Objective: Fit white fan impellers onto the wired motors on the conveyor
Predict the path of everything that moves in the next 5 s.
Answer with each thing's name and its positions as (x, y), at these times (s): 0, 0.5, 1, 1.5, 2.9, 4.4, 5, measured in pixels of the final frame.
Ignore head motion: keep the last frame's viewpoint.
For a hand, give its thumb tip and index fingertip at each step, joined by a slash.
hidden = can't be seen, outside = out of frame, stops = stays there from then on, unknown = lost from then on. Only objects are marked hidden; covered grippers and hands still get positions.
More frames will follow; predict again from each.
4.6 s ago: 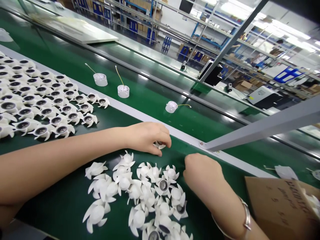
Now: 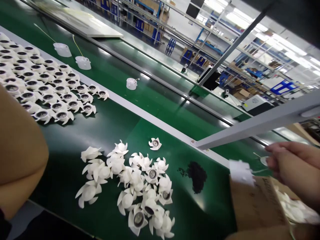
white wired motor: (208, 139) (177, 121) (171, 114) (166, 108) (162, 138) (139, 89) (139, 89)
white fan impeller: (161, 165) (161, 165) (161, 165) (161, 165) (161, 165) (164, 140) (164, 138)

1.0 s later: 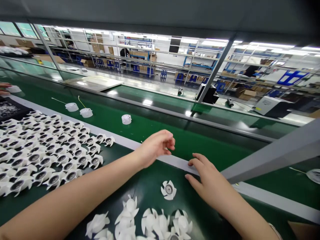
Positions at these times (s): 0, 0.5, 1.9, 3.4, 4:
white wired motor: (178, 153) (172, 145) (175, 187) (141, 135) (141, 135)
white fan impeller: (182, 224) (182, 224) (182, 224) (179, 182) (178, 177)
left hand: (174, 136)/(169, 142) (181, 156)/(175, 140) (173, 188)/(162, 175) (178, 175)/(178, 180) (176, 182)/(176, 178)
right hand: (190, 174)/(189, 169) (189, 158)/(186, 153) (181, 192)/(177, 189) (216, 213)/(209, 212) (184, 182)/(185, 186)

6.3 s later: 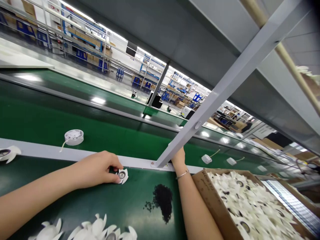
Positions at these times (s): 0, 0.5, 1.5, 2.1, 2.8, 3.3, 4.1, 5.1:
white wired motor: (164, 151) (146, 167) (126, 181) (127, 151) (120, 147) stops
white wired motor: (206, 159) (206, 159) (206, 159) (206, 159) (206, 159) (206, 159) (206, 159) (183, 154)
white fan impeller: outside outside hidden hidden hidden outside (108, 179) (109, 180)
left hand: (119, 180)/(122, 177) (124, 157)/(117, 168) (124, 169)/(118, 167) (122, 150)/(113, 161) (74, 182)/(78, 169) outside (106, 188)/(117, 164) (107, 184)/(117, 163)
right hand: (171, 144)/(173, 142) (142, 183)/(148, 179) (124, 188)/(125, 179) (140, 161)/(136, 144) outside (149, 210)/(146, 211) (125, 182)/(123, 185) (120, 191)/(115, 185)

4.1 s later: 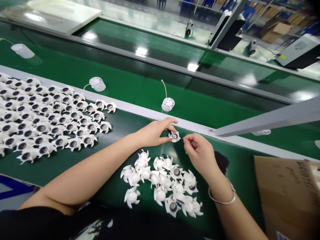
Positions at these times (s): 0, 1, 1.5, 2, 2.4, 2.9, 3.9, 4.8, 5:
white wired motor: (262, 132) (249, 125) (242, 121) (229, 142) (176, 136) (175, 134) (173, 108) stops
white fan impeller: (167, 163) (167, 163) (167, 163) (167, 163) (167, 163) (167, 163) (175, 152) (179, 154) (178, 154)
left hand: (171, 140)/(179, 125) (171, 138)/(179, 124) (170, 138)/(179, 126) (175, 131)/(175, 125) (174, 132)/(175, 131) (173, 132)/(178, 127) (177, 148)/(181, 141) (177, 157)/(180, 150) (177, 156)/(180, 150)
right hand: (185, 140)/(184, 142) (182, 146)/(177, 140) (239, 124)/(246, 125) (206, 153)/(212, 147) (177, 142)/(174, 139) (177, 142)/(173, 138) (204, 161)/(202, 163) (182, 155)/(181, 158) (181, 154)/(181, 158)

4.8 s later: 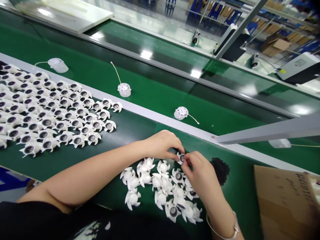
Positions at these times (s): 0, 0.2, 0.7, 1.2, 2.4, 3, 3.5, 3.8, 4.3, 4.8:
white wired motor: (280, 143) (280, 143) (280, 143) hidden hidden (185, 154) (187, 154) (185, 155) (184, 110) (184, 110)
white fan impeller: (178, 176) (178, 176) (178, 176) (178, 176) (178, 176) (178, 176) (178, 176) (178, 176) (178, 176) (179, 152)
left hand: (180, 161)/(184, 155) (180, 160)/(183, 155) (179, 159)/(184, 155) (180, 159)/(185, 155) (181, 165)/(183, 153) (188, 157)/(186, 149) (188, 152)/(186, 141) (188, 151)/(182, 145) (182, 181)/(183, 151) (183, 158)/(184, 151)
right hand: (185, 160)/(184, 162) (184, 159)/(184, 163) (231, 159)/(230, 155) (249, 132)/(259, 127) unknown

